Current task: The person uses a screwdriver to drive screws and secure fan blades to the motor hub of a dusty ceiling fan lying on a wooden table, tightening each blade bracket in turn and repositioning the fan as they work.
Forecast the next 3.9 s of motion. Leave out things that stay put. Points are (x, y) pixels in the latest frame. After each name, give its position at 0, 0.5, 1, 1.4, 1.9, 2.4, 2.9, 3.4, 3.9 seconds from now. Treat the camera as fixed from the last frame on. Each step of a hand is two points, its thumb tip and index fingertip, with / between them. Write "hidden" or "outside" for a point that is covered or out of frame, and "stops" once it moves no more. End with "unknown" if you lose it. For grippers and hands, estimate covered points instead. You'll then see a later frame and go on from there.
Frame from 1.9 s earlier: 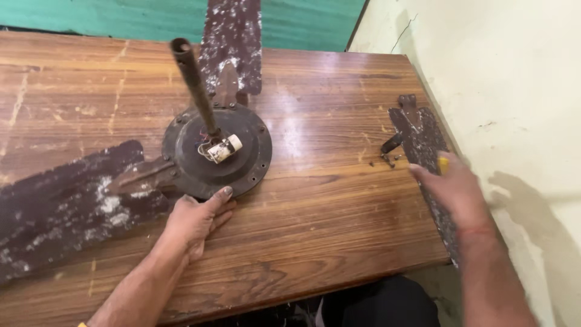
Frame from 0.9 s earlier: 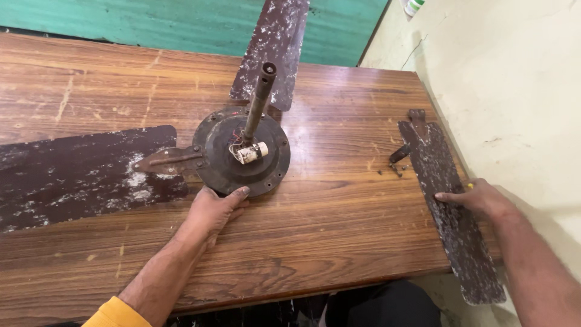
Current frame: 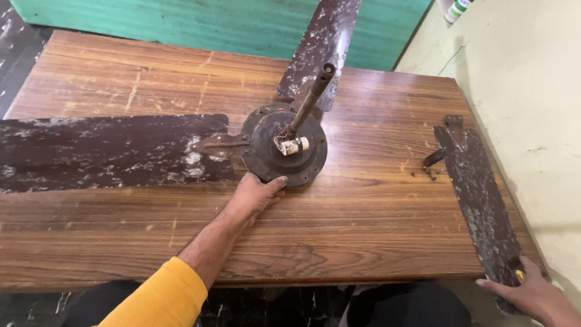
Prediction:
brown fan blade: (481, 207) (482, 215) (524, 230) (432, 225) (409, 229) (399, 219) (408, 217) (413, 220) (413, 218)
yellow screwdriver: (519, 274) (522, 282) (520, 290) (518, 297) (495, 270) (436, 215) (343, 183) (347, 183) hidden
left hand: (284, 178)/(280, 174) (285, 179)/(282, 177) (286, 179)/(282, 177) (286, 177)/(283, 177) (286, 174)/(282, 177) (285, 174)/(282, 177) (283, 173)/(278, 180) (283, 183)/(270, 207) (301, 191)/(306, 166)
right hand: (478, 284)/(528, 263) (485, 291)/(531, 283) (530, 301)/(505, 284) outside/(509, 271) (485, 308)/(488, 245) (403, 243)/(425, 184) (322, 217)/(341, 161) stops

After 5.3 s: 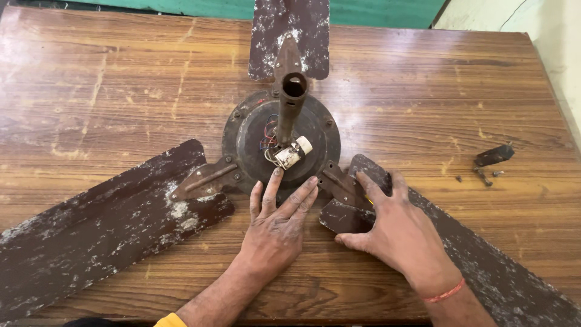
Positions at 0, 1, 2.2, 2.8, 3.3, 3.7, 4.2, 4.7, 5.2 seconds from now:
brown fan blade: (457, 253) (458, 252) (456, 251) (458, 251) (457, 252) (458, 251) (444, 248) stops
yellow screwdriver: (369, 200) hidden hidden hidden hidden hidden (428, 161) (421, 168) (426, 178)
right hand: (339, 245)/(362, 171) (335, 244)/(363, 169) (334, 241)/(361, 167) (334, 244)/(361, 170) (334, 243)/(360, 170) (334, 241)/(362, 168) (424, 168)/(423, 148) (413, 175)/(419, 158) (504, 167)/(509, 161)

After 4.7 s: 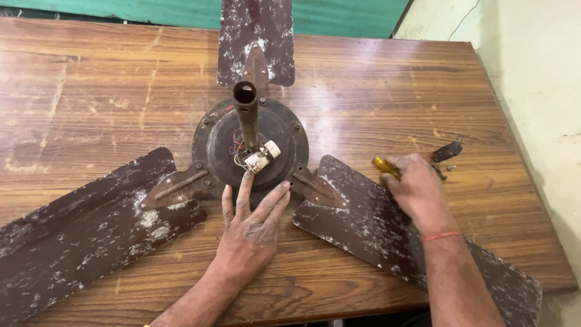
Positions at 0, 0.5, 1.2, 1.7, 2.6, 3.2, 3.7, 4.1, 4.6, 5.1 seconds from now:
small dark screw: (450, 168) (450, 168) (363, 169) (296, 169) (296, 170) (299, 169) stops
right hand: (382, 176)/(388, 159) (463, 165)/(467, 160) (436, 142)/(437, 148) (308, 171)/(310, 162) (306, 174)/(305, 167) (293, 175)/(305, 160) (304, 172)/(306, 164) (301, 170)/(307, 163) (301, 174)/(306, 159) (298, 172)/(308, 164)

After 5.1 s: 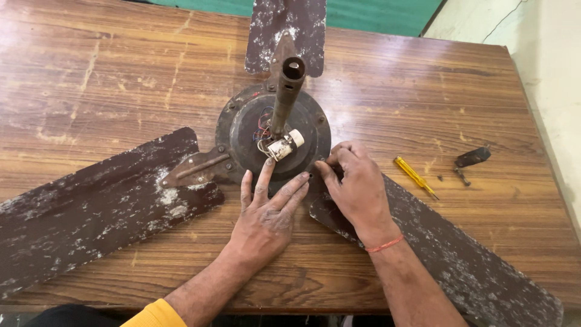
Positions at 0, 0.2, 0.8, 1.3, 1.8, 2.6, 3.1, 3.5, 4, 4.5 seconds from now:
yellow screwdriver: (416, 177) (416, 177) (416, 177) (416, 177) (416, 177) (416, 177) (416, 177) (404, 166) (363, 136) (340, 148)
small dark screw: (439, 177) (439, 177) hidden hidden (312, 178) (311, 178) (314, 185) stops
right hand: (317, 164)/(328, 157) (339, 152)/(348, 150) (437, 176)/(440, 175) (355, 161)/(356, 155) (322, 181)/(327, 181) (313, 181)/(320, 174) (334, 167)/(337, 165) (402, 173)/(409, 160) (362, 142)/(364, 131) (341, 154)/(348, 123)

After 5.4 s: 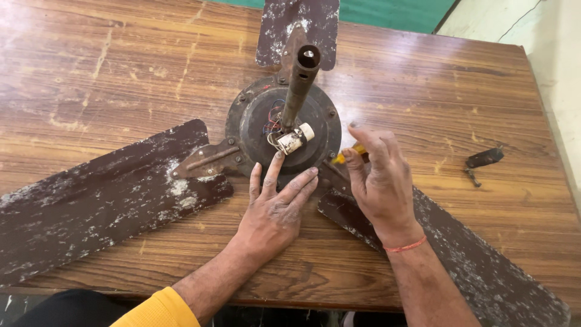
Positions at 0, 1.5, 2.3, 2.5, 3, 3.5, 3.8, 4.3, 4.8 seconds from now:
right hand: (341, 153)/(351, 128) (338, 154)/(354, 125) (343, 159)/(382, 144) (347, 156)/(356, 136) (339, 160)/(352, 146) (344, 157)/(346, 139) (343, 159)/(356, 149) (344, 155)/(350, 141) (350, 156)/(347, 135)

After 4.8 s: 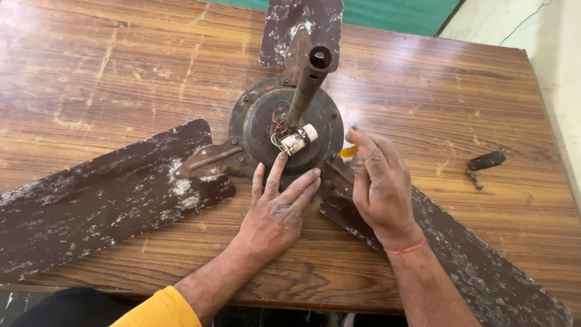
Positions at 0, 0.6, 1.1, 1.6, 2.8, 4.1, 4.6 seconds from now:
right hand: (353, 155)/(350, 135) (353, 152)/(355, 126) (351, 150)/(357, 125) (350, 148)/(361, 139) (344, 154)/(358, 137) (348, 151)/(357, 131) (347, 151)/(358, 130)

